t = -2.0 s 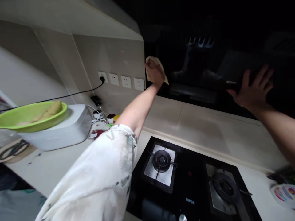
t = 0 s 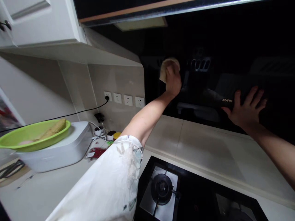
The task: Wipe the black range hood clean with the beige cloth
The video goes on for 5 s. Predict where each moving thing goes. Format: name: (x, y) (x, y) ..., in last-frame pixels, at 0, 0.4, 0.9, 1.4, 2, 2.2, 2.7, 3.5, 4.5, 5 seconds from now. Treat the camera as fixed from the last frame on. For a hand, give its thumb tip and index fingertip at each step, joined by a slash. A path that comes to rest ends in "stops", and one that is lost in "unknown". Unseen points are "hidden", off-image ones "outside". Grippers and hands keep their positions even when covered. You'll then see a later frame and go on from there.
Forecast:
beige cloth: (168, 68) (155, 72) (166, 70) (173, 73) (198, 64) (195, 77) (156, 82) (174, 101) hidden hidden
left hand: (174, 71)/(173, 63) (164, 74)/(165, 67) (172, 73)/(174, 64) (179, 76)/(182, 66) (196, 78)/(205, 67) (197, 90)/(206, 78) (166, 90)/(161, 80) (188, 109)/(188, 101) (199, 103)/(200, 103) (172, 98)/(173, 97)

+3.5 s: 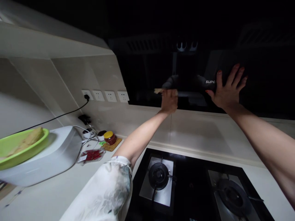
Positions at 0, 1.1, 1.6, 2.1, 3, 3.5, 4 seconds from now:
beige cloth: (159, 91) hidden hidden hidden (176, 92) (240, 95) (237, 94)
left hand: (175, 97)/(175, 89) (185, 89)/(187, 90) (157, 88)/(159, 87) (173, 88)/(176, 85) (195, 87)/(194, 84) (266, 93)/(259, 95) (268, 94)/(262, 93)
right hand: (206, 89)/(218, 71) (206, 90)/(219, 71) (207, 91)/(221, 72) (207, 92)/(221, 72) (276, 131)/(280, 112) (277, 127)/(267, 111) (277, 125)/(267, 111)

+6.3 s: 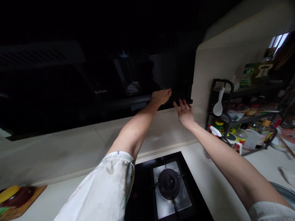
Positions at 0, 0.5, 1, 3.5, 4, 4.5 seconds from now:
left hand: (172, 91)/(171, 90) (147, 96)/(147, 93) (109, 101)/(109, 101) (175, 89)/(175, 91) (175, 93)/(181, 87) (179, 94)/(182, 87)

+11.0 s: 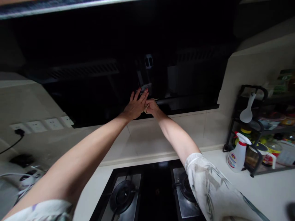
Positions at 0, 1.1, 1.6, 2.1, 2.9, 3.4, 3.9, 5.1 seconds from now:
beige cloth: (149, 104) (169, 105) (143, 104) (142, 106) (141, 109) (124, 109) (86, 114) (124, 107)
left hand: (143, 107)/(149, 96) (156, 95)/(160, 91) (124, 95)/(127, 88) unknown
right hand: (143, 102)/(144, 100) (178, 109)/(180, 106) (179, 108)/(181, 106) (179, 108)/(182, 106) (179, 109)/(182, 106) (180, 109)/(183, 106) (182, 109)/(184, 106) (179, 110)/(182, 107)

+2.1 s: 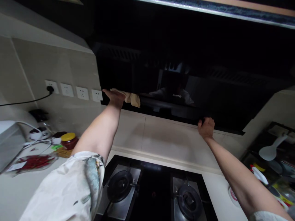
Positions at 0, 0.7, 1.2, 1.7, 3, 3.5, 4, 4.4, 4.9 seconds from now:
beige cloth: (169, 107) (167, 109) (150, 102) (116, 95) (152, 101) (123, 97) (140, 99) (182, 111) (178, 119)

